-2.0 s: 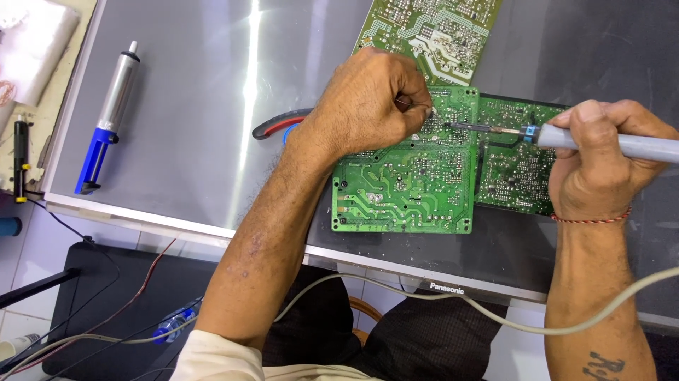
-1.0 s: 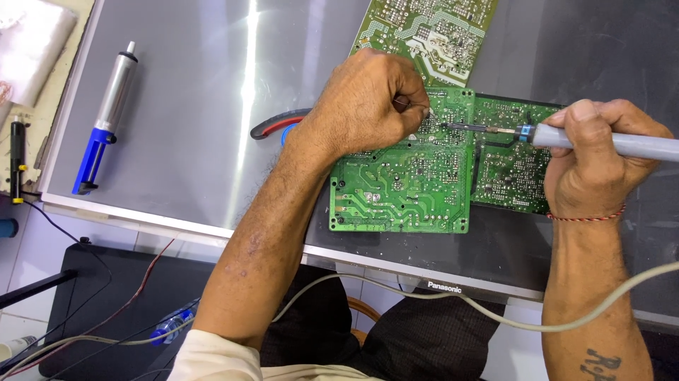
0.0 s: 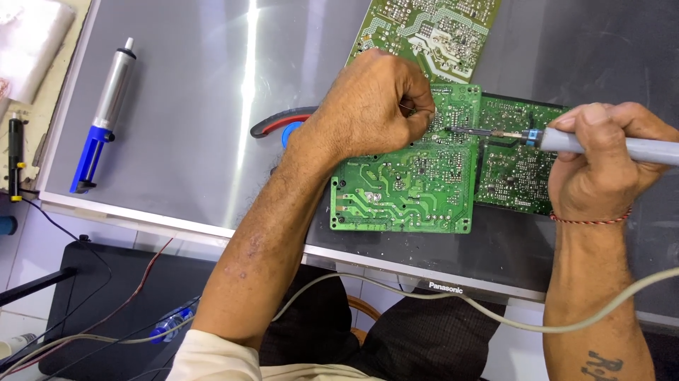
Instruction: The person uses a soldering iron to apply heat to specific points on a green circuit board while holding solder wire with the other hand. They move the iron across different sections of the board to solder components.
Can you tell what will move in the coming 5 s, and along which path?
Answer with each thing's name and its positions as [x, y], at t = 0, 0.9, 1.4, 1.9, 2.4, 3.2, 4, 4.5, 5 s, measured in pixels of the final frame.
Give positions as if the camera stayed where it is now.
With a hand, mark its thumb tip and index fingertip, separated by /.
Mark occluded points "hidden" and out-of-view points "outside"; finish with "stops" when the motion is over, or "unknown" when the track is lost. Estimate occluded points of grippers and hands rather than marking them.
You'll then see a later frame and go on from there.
left hand: [413, 117]/[420, 131] [412, 118]/[422, 129] [400, 114]/[406, 126] [411, 120]/[417, 132] [408, 120]/[417, 132] [409, 121]/[417, 130] [408, 120]/[410, 133] stops

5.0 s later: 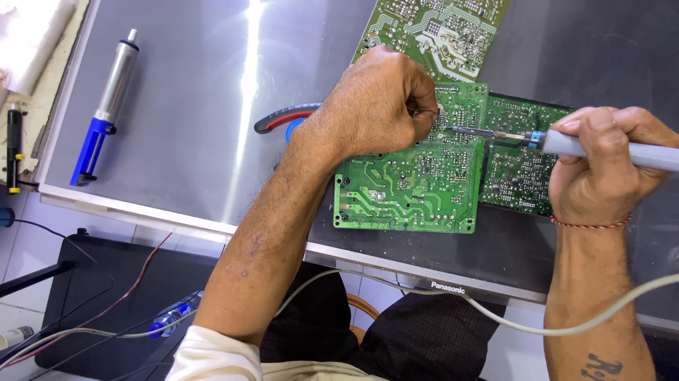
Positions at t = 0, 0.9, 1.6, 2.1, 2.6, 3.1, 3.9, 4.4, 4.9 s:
right hand: [594, 114]/[585, 141] [590, 113]/[583, 144] [590, 112]/[580, 144] [599, 114]/[614, 124] [593, 112]/[587, 141] stops

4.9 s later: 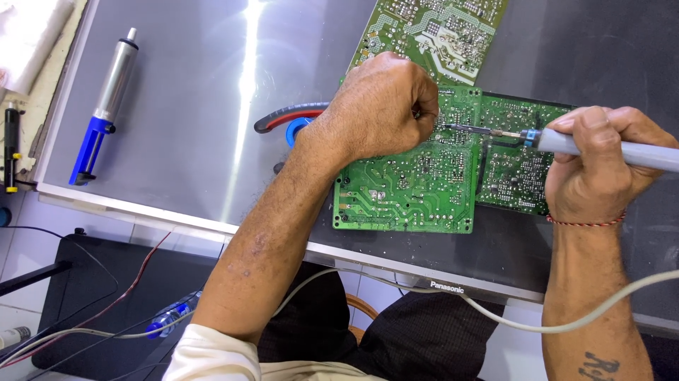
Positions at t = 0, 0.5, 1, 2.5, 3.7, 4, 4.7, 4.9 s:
grey-blue soldering iron: [567, 143] [564, 144] [563, 144] [594, 147] [627, 275] [613, 271] [560, 259] [523, 253]
thin solder wire: [438, 119] [439, 120] [439, 120] [446, 91] [308, 142] [320, 157] [330, 196] [327, 200]
left hand: [412, 117]/[420, 133] [412, 115]/[419, 134] [411, 117]/[423, 131] [423, 82]/[432, 91] [298, 155]/[298, 172] [307, 170]/[306, 184] [335, 184]/[325, 176] [337, 187]/[328, 164]
right hand: [588, 112]/[583, 145] [584, 110]/[578, 144] [581, 111]/[575, 142] [629, 113]/[607, 139] [677, 316]/[646, 262] [620, 298]/[632, 267] [515, 254]/[553, 252] [466, 264]/[513, 233]

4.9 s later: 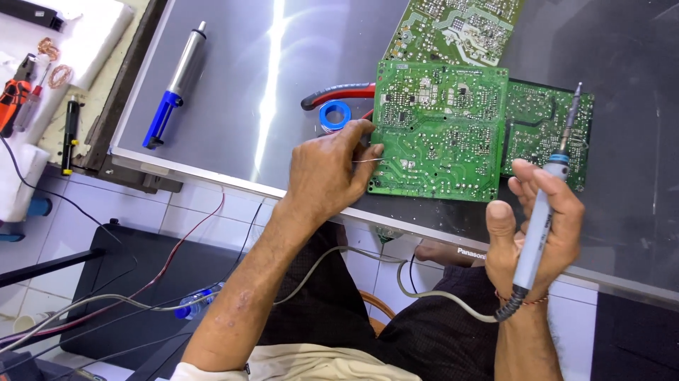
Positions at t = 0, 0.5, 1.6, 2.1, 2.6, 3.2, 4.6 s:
grey-blue soldering iron: [548, 190] [535, 190] [575, 222] [579, 226] [580, 226] [579, 228] [570, 228]
left hand: [377, 148]/[369, 129] [373, 148]/[365, 123] [369, 155]/[367, 142] stops
right hand: [496, 205]/[539, 176] [488, 206]/[525, 179] [542, 219]/[573, 202] [545, 218]/[573, 205] [544, 227]/[574, 211] [541, 225]/[570, 211] [533, 224]/[563, 211]

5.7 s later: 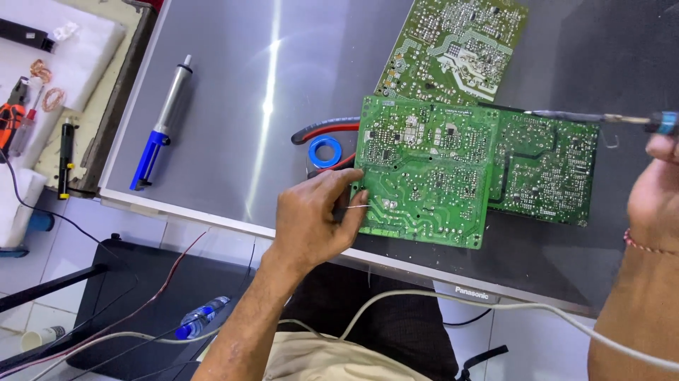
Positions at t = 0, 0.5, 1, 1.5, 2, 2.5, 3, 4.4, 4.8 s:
grey-blue soldering iron: hidden [598, 83] [572, 116] [566, 116] [561, 122] [555, 121] stops
thin solder wire: [358, 206] [381, 110] [444, 79] [437, 92] [435, 90] [434, 91] stops
left hand: [367, 193]/[362, 175] [365, 83]/[361, 96] [431, 73]/[425, 77] [423, 89]/[427, 95] [420, 86]/[417, 95] [421, 87]/[419, 98] stops

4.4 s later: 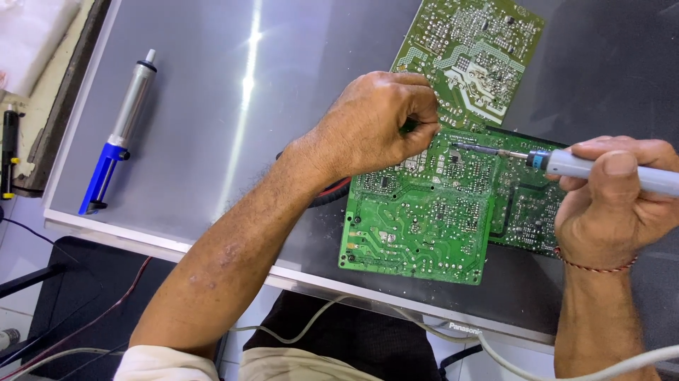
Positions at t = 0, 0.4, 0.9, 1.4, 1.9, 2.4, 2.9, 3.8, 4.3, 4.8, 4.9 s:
grey-blue soldering iron: [568, 164] [569, 163] [568, 163] [568, 163] [567, 165] [567, 165] [572, 167] [569, 166] [573, 172] [556, 171] [555, 171]
left hand: [429, 121]/[426, 130] [424, 119]/[425, 133] [426, 123]/[426, 134] [425, 122]/[426, 134] [426, 126]/[428, 136] [427, 123]/[429, 132] [417, 126]/[418, 137] [425, 124]/[427, 135] [414, 131]/[409, 140] stops
right hand: [617, 155]/[601, 163] [619, 156]/[601, 163] [618, 156]/[601, 164] [619, 156]/[601, 164] [618, 157]/[597, 165] [620, 159]/[603, 165] [629, 165]/[604, 166] [625, 162]/[603, 166] [633, 167]/[603, 171] [597, 162]/[580, 169] [596, 162]/[583, 169]

